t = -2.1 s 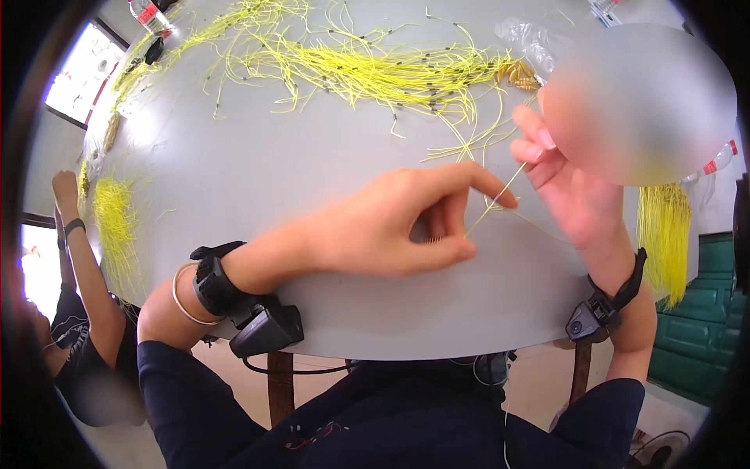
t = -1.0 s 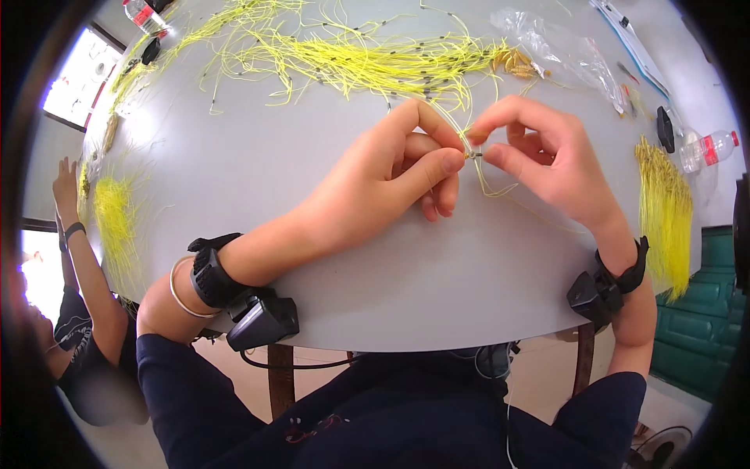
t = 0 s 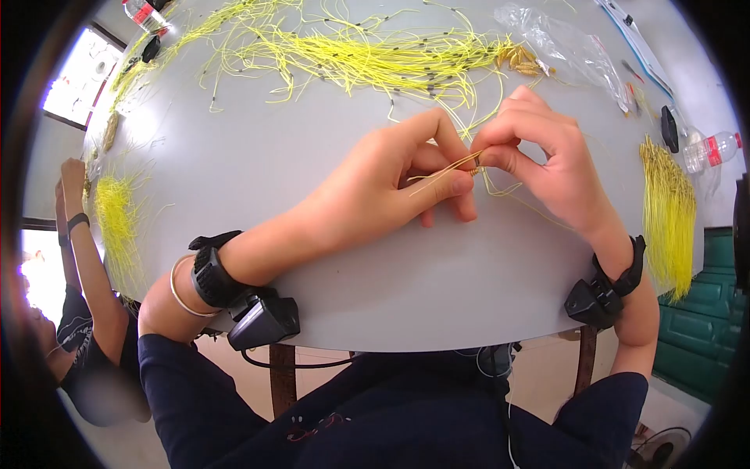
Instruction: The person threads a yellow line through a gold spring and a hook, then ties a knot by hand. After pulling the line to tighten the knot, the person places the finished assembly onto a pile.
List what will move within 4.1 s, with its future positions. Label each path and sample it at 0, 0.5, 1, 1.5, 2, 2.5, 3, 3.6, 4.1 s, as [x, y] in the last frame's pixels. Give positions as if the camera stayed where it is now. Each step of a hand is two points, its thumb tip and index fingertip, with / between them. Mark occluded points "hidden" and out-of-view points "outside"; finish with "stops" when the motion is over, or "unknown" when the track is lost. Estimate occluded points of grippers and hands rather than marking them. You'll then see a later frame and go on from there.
gold spring with hook: [471, 168] [469, 315] [456, 310] [468, 124] [379, 52] [431, 92] [433, 95] [446, 103] [439, 108]
yellow line with black bead: [445, 170] [491, 203] [496, 217] hidden hidden hidden [401, 196] stops
yellow line with black bead: [489, 185] [489, 185] [489, 185] [489, 185] [485, 177] [482, 145] [486, 143] [486, 151] [486, 157]
left hand: [468, 179]/[457, 169] [460, 320]/[467, 315] [460, 309]/[425, 293] [456, 128]/[454, 138] [353, 47]/[380, 64] [413, 77]/[422, 105] [425, 84]/[422, 109] [440, 100]/[429, 120] [434, 89]/[434, 115]
right hand: [481, 160]/[485, 150] [507, 104]/[495, 85] [653, 414]/[693, 337] [646, 443]/[677, 372] [491, 163]/[490, 155] [495, 125]/[510, 118] [501, 107]/[509, 113] [492, 108]/[500, 115] [490, 123]/[492, 128]

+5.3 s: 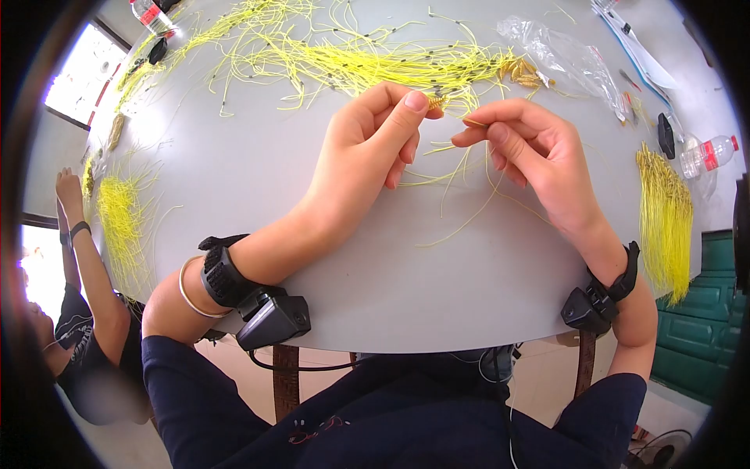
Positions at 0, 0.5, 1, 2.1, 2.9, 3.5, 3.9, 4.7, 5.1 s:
gold spring with hook: [431, 106] [441, 106] [463, 142] [458, 162] [469, 158] [473, 149] [439, 163] [465, 214] [460, 221]
yellow line with black bead: [422, 182] [428, 182] [446, 190] [446, 204] [389, 250] [422, 208] [421, 204] [439, 222] [439, 226]
yellow line with black bead: [490, 197] [492, 194] [493, 204] [509, 232] [511, 214] [515, 214] [512, 234] [510, 142] [498, 154]
left hand: [422, 87]/[431, 123] [429, 94]/[438, 125] [455, 139]/[445, 155] [444, 141]/[435, 141] [453, 160]/[448, 145] [403, 111]/[434, 107] [440, 118]/[450, 76] [476, 187]/[480, 141] [477, 194]/[481, 153]
right hand: [491, 128]/[470, 122] [494, 125]/[475, 118] [478, 142]/[470, 135] [466, 169]/[462, 165] [481, 140]/[482, 149] [487, 133]/[480, 138] [473, 170]/[479, 169] [496, 142]/[508, 144] [501, 153]/[518, 151]

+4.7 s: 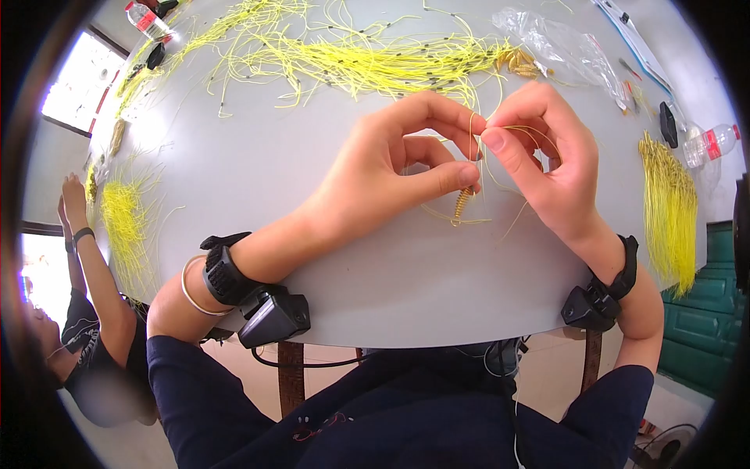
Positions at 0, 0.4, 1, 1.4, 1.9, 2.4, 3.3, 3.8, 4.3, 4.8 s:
gold spring with hook: [462, 204] [457, 211] [449, 219] [449, 211] [445, 193] [454, 226] [447, 219] [448, 212] stops
yellow line with black bead: [504, 129] [491, 142] [457, 184] [430, 211] [500, 135] [489, 148] [452, 184] [402, 158] [404, 151] [404, 147]
left hand: [472, 176]/[475, 130] [473, 183]/[476, 142] [466, 193]/[455, 194] [465, 183]/[436, 189] [465, 157]/[463, 116] [473, 202]/[480, 164] [463, 196]/[446, 201] [462, 188]/[461, 182] [464, 180]/[451, 169] [470, 179]/[429, 159]
right hand: [491, 131]/[503, 132] [496, 141]/[513, 139] [579, 103]/[521, 135] [472, 163]/[466, 162] [542, 99]/[528, 123] [559, 92]/[534, 98] [527, 111]/[499, 117] [475, 168]/[470, 160] [481, 159]/[478, 151] [482, 156]/[485, 156]

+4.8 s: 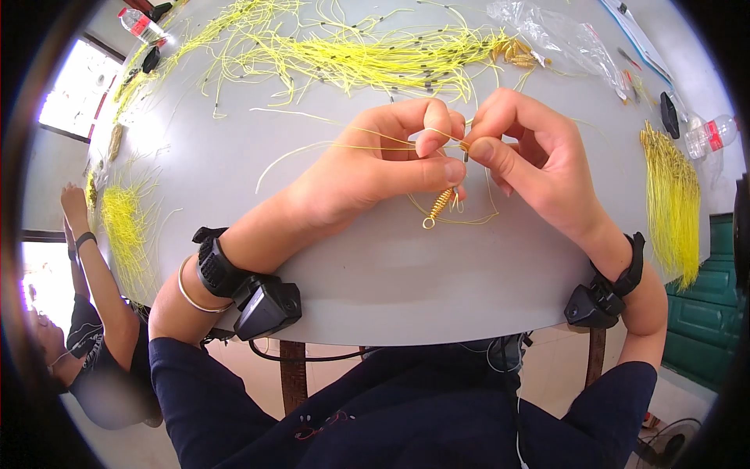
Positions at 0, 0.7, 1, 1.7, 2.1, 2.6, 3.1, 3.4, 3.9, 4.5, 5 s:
gold spring with hook: [441, 204] [440, 195] [442, 196] [437, 173] [442, 185] [445, 199] [440, 249] [440, 266] [425, 254] [459, 189] [441, 172]
yellow line with black bead: hidden hidden hidden hidden hidden hidden hidden [398, 282] [395, 272] [363, 257] [373, 241]
yellow line with black bead: [393, 142] [385, 129] [385, 139] [375, 139] [387, 150] [507, 121] [516, 150] [495, 189] [506, 175] [510, 138] [474, 152]
left hand: [461, 173]/[418, 154] [454, 166]/[411, 149] [454, 163]/[414, 156] [447, 147]/[410, 150] [453, 156]/[420, 162] [464, 170]/[455, 150] [458, 237]/[500, 174] [472, 245]/[500, 187] [488, 198]/[465, 230] [466, 160]/[470, 156] [459, 142]/[453, 142]
right hand: [474, 149]/[477, 149] [473, 163]/[481, 157] [472, 156]/[483, 154] [482, 143]/[483, 150] [480, 140]/[469, 151] [544, 73]/[528, 93] [564, 60]/[554, 69] [545, 84]/[531, 97] [594, 82]/[574, 104] [589, 64]/[567, 68] [486, 157]/[485, 149]

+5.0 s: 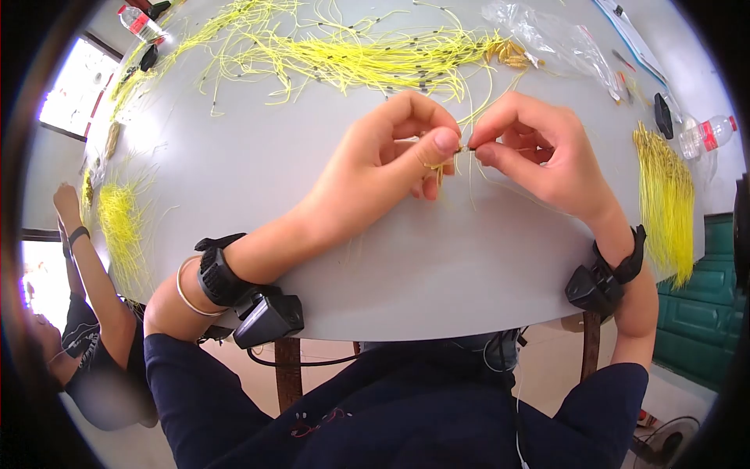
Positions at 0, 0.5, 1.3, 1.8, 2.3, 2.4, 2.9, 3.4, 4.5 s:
gold spring with hook: [438, 168] [461, 147] [494, 274] [466, 126] [542, 86] [583, 67] [682, 142] hidden hidden
yellow line with black bead: [371, 237] [381, 221] [381, 274] [395, 213] [497, 125] [515, 132] [683, 209] hidden hidden
yellow line with black bead: [471, 149] [475, 149] [472, 173] [474, 190] [514, 133] [525, 138] [687, 213] hidden hidden
left hand: [457, 138]/[451, 139] [442, 126]/[446, 131] [473, 274]/[499, 234] [452, 125]/[440, 126] [472, 171]/[444, 160] [475, 176]/[446, 165] [472, 256]/[456, 240] [471, 249]/[456, 233] [468, 249]/[454, 232]
right hand: [482, 153]/[482, 146] [488, 137]/[490, 132] [479, 158]/[474, 143] [490, 136]/[472, 141] [572, 88]/[544, 81] [605, 70]/[578, 51] [692, 131]/[678, 126] [673, 310]/[673, 313] outside/[629, 427]

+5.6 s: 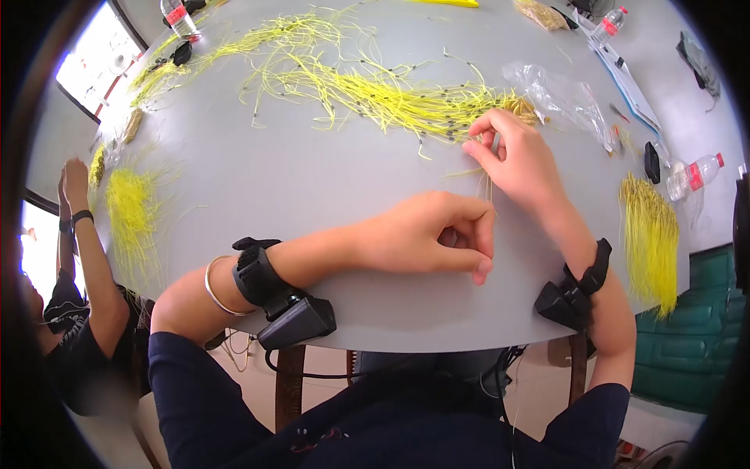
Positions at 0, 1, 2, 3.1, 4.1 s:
yellow line with black bead: [475, 168] [500, 161] [461, 149] [461, 150] [465, 169]
left hand: [483, 270]/[475, 257] [457, 163]/[456, 164] [447, 143]/[441, 148] [449, 148]/[443, 154] [459, 185]/[452, 178]
right hand: [475, 145]/[484, 143] [533, 122]/[536, 119] [494, 150]/[493, 146] [490, 149]/[494, 144] [484, 161]/[478, 156]

